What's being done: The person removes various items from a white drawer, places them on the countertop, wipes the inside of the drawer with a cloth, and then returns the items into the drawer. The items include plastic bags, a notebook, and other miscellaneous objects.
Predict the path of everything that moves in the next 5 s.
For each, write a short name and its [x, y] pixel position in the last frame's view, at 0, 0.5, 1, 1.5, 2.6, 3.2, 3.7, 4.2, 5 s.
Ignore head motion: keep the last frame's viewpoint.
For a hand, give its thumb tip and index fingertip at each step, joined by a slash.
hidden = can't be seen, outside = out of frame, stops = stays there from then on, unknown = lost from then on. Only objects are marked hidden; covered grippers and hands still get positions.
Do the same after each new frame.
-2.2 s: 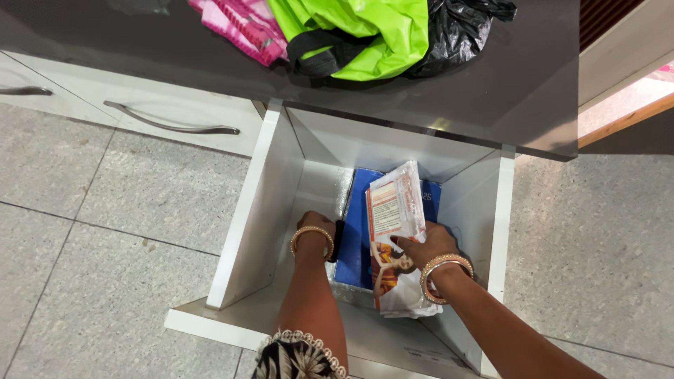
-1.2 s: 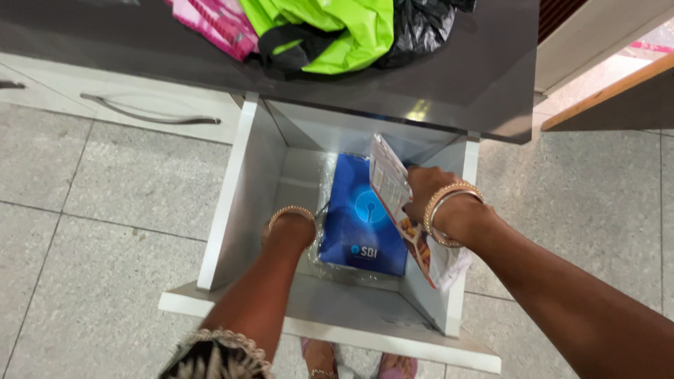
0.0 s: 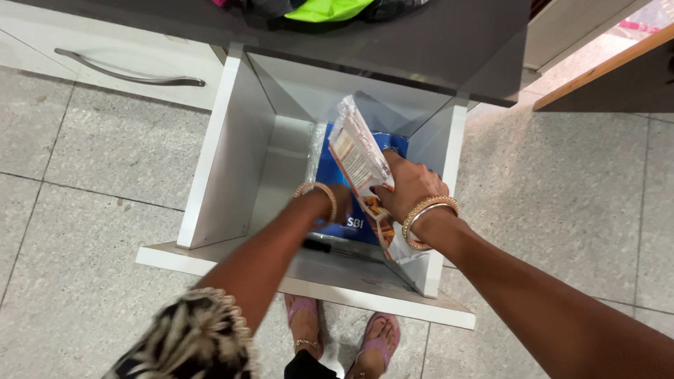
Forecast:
stack of plastic-wrapped printed leaflets: [369, 181] [319, 141] hidden hidden hidden hidden hidden outside [366, 183]
left hand: [342, 224]/[344, 215] [295, 174]/[306, 164] outside unknown
right hand: [376, 191]/[381, 163] [351, 177]/[357, 134] [423, 21]/outside outside/[458, 5] outside outside outside [364, 46]/[378, 34] [374, 179]/[385, 181]

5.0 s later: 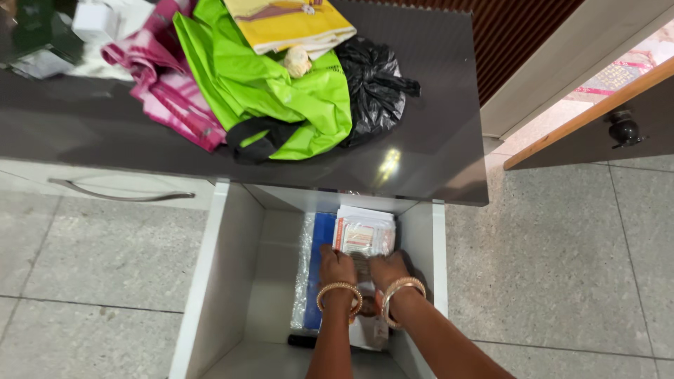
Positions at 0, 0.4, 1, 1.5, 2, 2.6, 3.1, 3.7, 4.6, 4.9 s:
stack of plastic-wrapped printed leaflets: [364, 263] [366, 262] [367, 267] [368, 266] [376, 288] stops
folded yellow printed cloth: [290, 21] [290, 21] [290, 21] [290, 21] [290, 21] [290, 21] [290, 21] [290, 21] [297, 45] outside
rolled pink checked cloth: [147, 37] [147, 37] [147, 37] [147, 37] [147, 37] [147, 37] [147, 37] [147, 37] outside outside
left hand: [338, 255]/[335, 253] [346, 251]/[335, 252] [343, 269]/[316, 285] [346, 272]/[334, 315] [343, 244]/[342, 239] [269, 128]/[293, 113] [103, 26]/[131, 17] [139, 46]/[156, 41] outside outside
right hand: [370, 253]/[380, 251] [370, 220]/[374, 237] [374, 226]/[382, 223] [375, 245]/[384, 240] [367, 249]/[361, 243] [328, 115]/[305, 103] [263, 37]/[249, 29] [257, 36]/[246, 30] [319, 35]/[320, 31] [307, 2]/outside

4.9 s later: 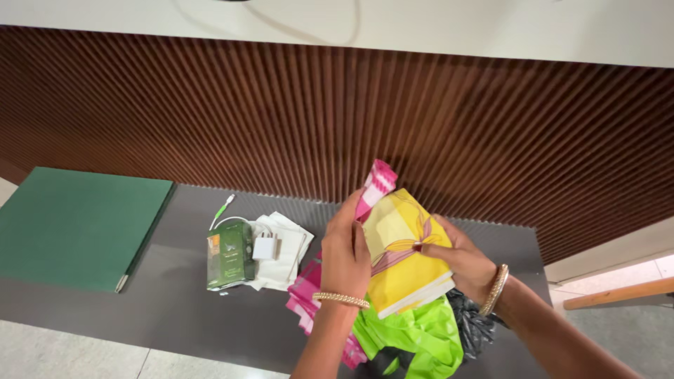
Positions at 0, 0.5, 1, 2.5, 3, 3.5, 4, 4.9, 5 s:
folded yellow printed cloth: [404, 253] [425, 238] [456, 282] outside outside outside outside [362, 371] [360, 367]
rolled pink checked cloth: [373, 193] [367, 226] [388, 224] outside outside outside outside outside outside
left hand: [352, 226]/[356, 193] [377, 238]/[382, 203] [397, 234]/[404, 216] outside/[465, 369] outside outside outside outside outside
right hand: [420, 250]/[414, 225] [425, 254]/[427, 245] [428, 260]/[434, 223] outside/[475, 364] outside outside outside [381, 368]/[386, 358] [378, 363]/[382, 363]

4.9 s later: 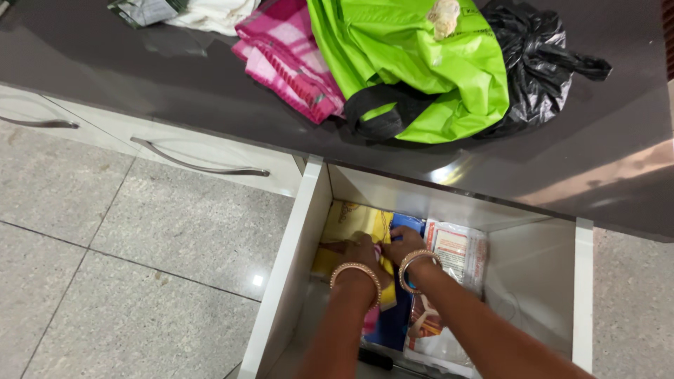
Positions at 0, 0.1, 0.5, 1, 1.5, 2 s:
rolled pink checked cloth: [371, 314] [380, 312] [368, 304] [372, 283] [375, 264] [370, 322]
left hand: [393, 274]/[371, 245] [393, 279]/[370, 245] [365, 265]/[363, 240] [361, 271]/[369, 240] [368, 273]/[378, 236] [366, 269]/[347, 250]
right hand: [379, 244]/[387, 235] [377, 238]/[382, 240] [405, 264]/[385, 246] [414, 257]/[381, 240] [415, 264]/[385, 241] [407, 261]/[379, 240]

